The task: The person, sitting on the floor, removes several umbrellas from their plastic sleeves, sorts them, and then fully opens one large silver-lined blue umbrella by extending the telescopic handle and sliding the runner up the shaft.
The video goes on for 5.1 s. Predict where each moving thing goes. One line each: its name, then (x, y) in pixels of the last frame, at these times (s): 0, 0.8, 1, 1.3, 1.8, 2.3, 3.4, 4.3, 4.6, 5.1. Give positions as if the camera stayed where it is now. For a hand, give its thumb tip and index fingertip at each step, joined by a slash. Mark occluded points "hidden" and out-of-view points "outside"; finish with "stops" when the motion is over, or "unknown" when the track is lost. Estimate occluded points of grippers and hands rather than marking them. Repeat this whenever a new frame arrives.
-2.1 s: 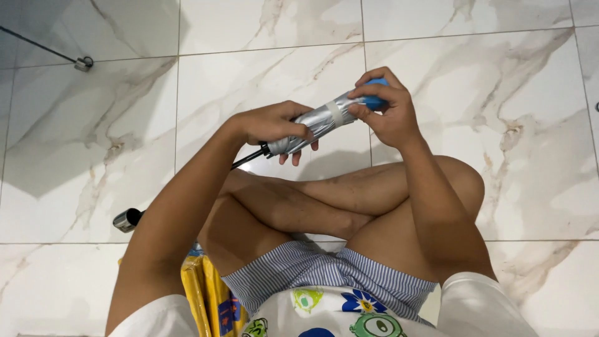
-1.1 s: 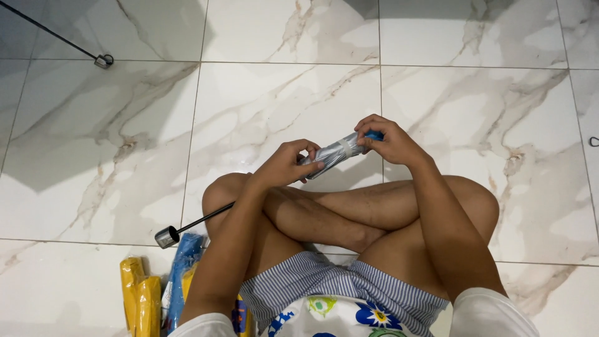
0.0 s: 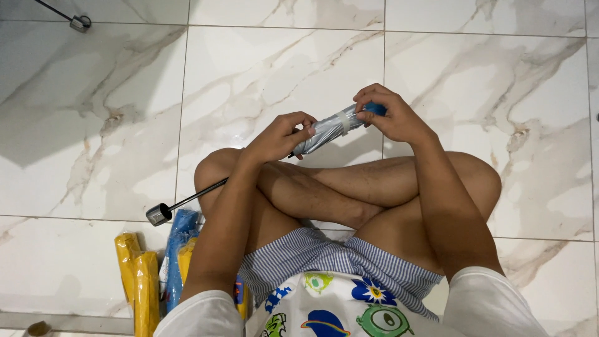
left hand: (313, 130)/(309, 136) (316, 147)/(310, 145) (320, 148)/(312, 149) (316, 147)/(311, 147) (311, 139)/(309, 140) (314, 141)/(310, 138) (314, 140)/(310, 138) (310, 141)/(308, 142) (312, 136)/(310, 137) (313, 141)/(305, 140)
right hand: (356, 114)/(358, 111) (362, 107)/(363, 111) (361, 106)/(362, 110) (365, 102)/(363, 109) (375, 97)/(376, 104) (365, 115)/(370, 114) (363, 114)/(360, 113) (359, 121)/(360, 117) (360, 116)/(362, 117) (357, 124)/(358, 119)

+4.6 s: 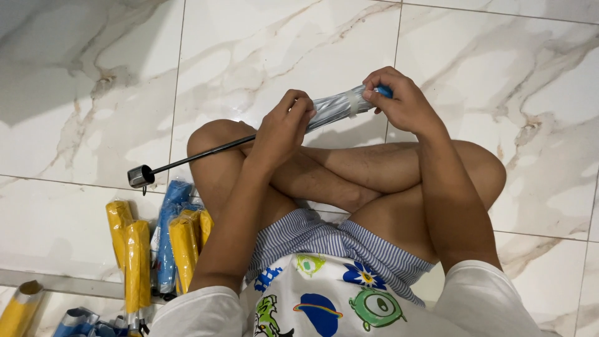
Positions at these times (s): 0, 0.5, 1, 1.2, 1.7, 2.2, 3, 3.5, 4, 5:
folded silver and blue umbrella: (332, 109) (330, 107) (329, 107) (328, 111) (327, 105) (323, 105) (321, 104) (323, 104) (326, 102) (431, 94)
left hand: (314, 112)/(311, 113) (314, 117)/(306, 116) (313, 112)/(306, 112) (317, 126)/(310, 113) (306, 107)/(307, 102) (308, 116)/(303, 110) (309, 122)/(299, 121) (303, 113)/(303, 109) (304, 112)/(299, 113) (413, 96)/(417, 56)
right hand: (367, 94)/(368, 95) (362, 102)/(364, 97) (364, 95)/(365, 98) (362, 97)/(362, 98) (357, 101)/(357, 93) (356, 93)/(360, 94) (352, 97)/(355, 95) (354, 86)/(357, 92) (352, 96)/(365, 57) (457, 115)/(491, 96)

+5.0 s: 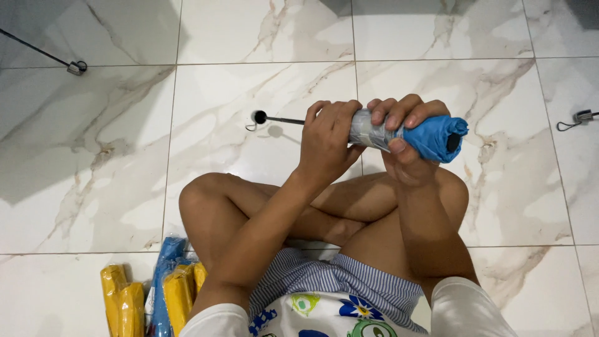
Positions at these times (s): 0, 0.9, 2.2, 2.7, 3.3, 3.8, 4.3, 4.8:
folded silver and blue umbrella: (374, 131) (352, 143) (357, 138) (325, 154) (323, 145) (327, 145) (322, 150) (322, 161)
left hand: (366, 134)/(360, 104) (358, 136)/(354, 131) (373, 151)/(367, 144) (338, 164)/(335, 156) (342, 161)/(336, 160) (325, 160)/(306, 145) (307, 158)/(283, 145) (258, 156)/(245, 129)
right hand: (390, 144)/(413, 127) (330, 133)/(351, 111) (356, 87)/(356, 128) (314, 129)/(319, 151) (318, 150)/(332, 110) (316, 152)/(312, 130) (316, 158)/(306, 136) (264, 151)/(252, 124)

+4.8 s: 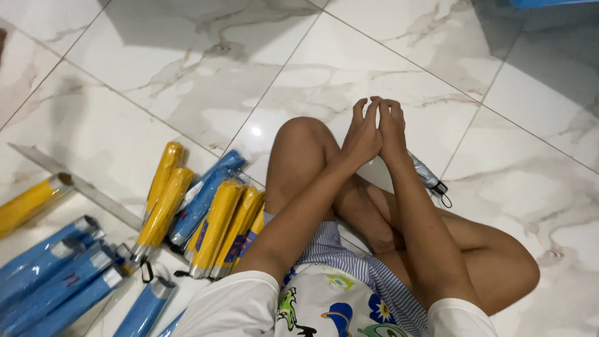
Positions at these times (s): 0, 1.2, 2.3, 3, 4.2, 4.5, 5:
blue umbrella sleeve in clear plastic: (143, 311) outside outside (397, 96) (442, 80) (437, 79) (437, 75)
left hand: (371, 131)/(376, 101) (130, 286)/(136, 274) (129, 310)/(113, 276) (429, 134)/(467, 100) (441, 113)/(433, 100) (428, 111)/(427, 104) (423, 114)/(427, 109)
right hand: (369, 130)/(376, 101) (150, 283)/(149, 279) (131, 293)/(115, 286) (442, 113)/(446, 119) (427, 122)/(443, 111) (436, 126)/(438, 117) (431, 123)/(435, 111)

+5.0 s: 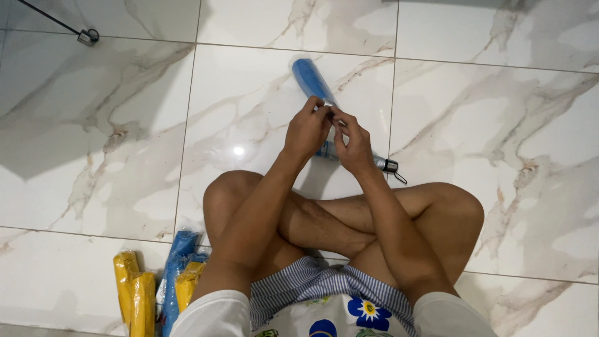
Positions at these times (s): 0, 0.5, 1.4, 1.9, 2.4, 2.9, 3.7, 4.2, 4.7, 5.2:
folded silver and blue umbrella: (354, 157) (350, 157) (358, 137) (359, 138) (360, 144) (360, 145) (352, 141) stops
blue umbrella sleeve in clear plastic: (313, 84) (307, 84) (307, 81) (312, 86) (300, 91) (307, 92) (320, 83) (315, 83) (305, 83) (309, 69)
left hand: (327, 120)/(328, 112) (314, 108)/(316, 108) (311, 107)/(316, 104) (318, 119)/(328, 112) (322, 124)/(333, 114) (324, 128)/(339, 114) (325, 119)/(328, 113) (326, 123)/(330, 119) (326, 118)/(328, 113) (333, 122)/(335, 120)
right hand: (337, 128)/(334, 116) (335, 172)/(338, 138) (346, 141)/(347, 114) (344, 146)/(344, 110) (342, 149)/(338, 116) (345, 152)/(340, 117) (340, 142)/(344, 116) (339, 138)/(348, 116) (338, 138)/(346, 110) (339, 137)/(348, 108)

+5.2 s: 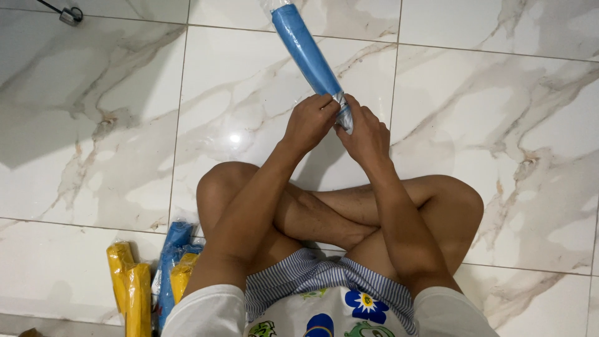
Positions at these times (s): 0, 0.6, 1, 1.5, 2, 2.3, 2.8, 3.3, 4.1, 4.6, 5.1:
folded silver and blue umbrella: (350, 129) (341, 126) (332, 134) (331, 120) (325, 122) (328, 127) (337, 131) (342, 128) stops
blue umbrella sleeve in clear plastic: (307, 54) (289, 44) (276, 47) (242, 41) (252, 35) (276, 41) (286, 42) (295, 45) (318, 38) (315, 39) (308, 43)
left hand: (332, 112)/(334, 110) (308, 72)/(295, 78) (321, 85)/(306, 80) (296, 65)/(298, 68) (293, 67)/(302, 64) (318, 81)/(315, 75) (309, 77)/(296, 64) (318, 102)/(297, 67) (322, 96)/(322, 92) (315, 100)/(312, 99) (327, 102)/(311, 66)
right hand: (338, 128)/(347, 97) (326, 126)/(338, 97) (313, 143)/(332, 107) (340, 137)/(338, 124) (325, 144)/(336, 103) (320, 143)/(332, 98) (333, 142)/(333, 95) (337, 146)/(341, 98) (340, 136)/(350, 89) (343, 139)/(353, 92) (341, 143)/(349, 98)

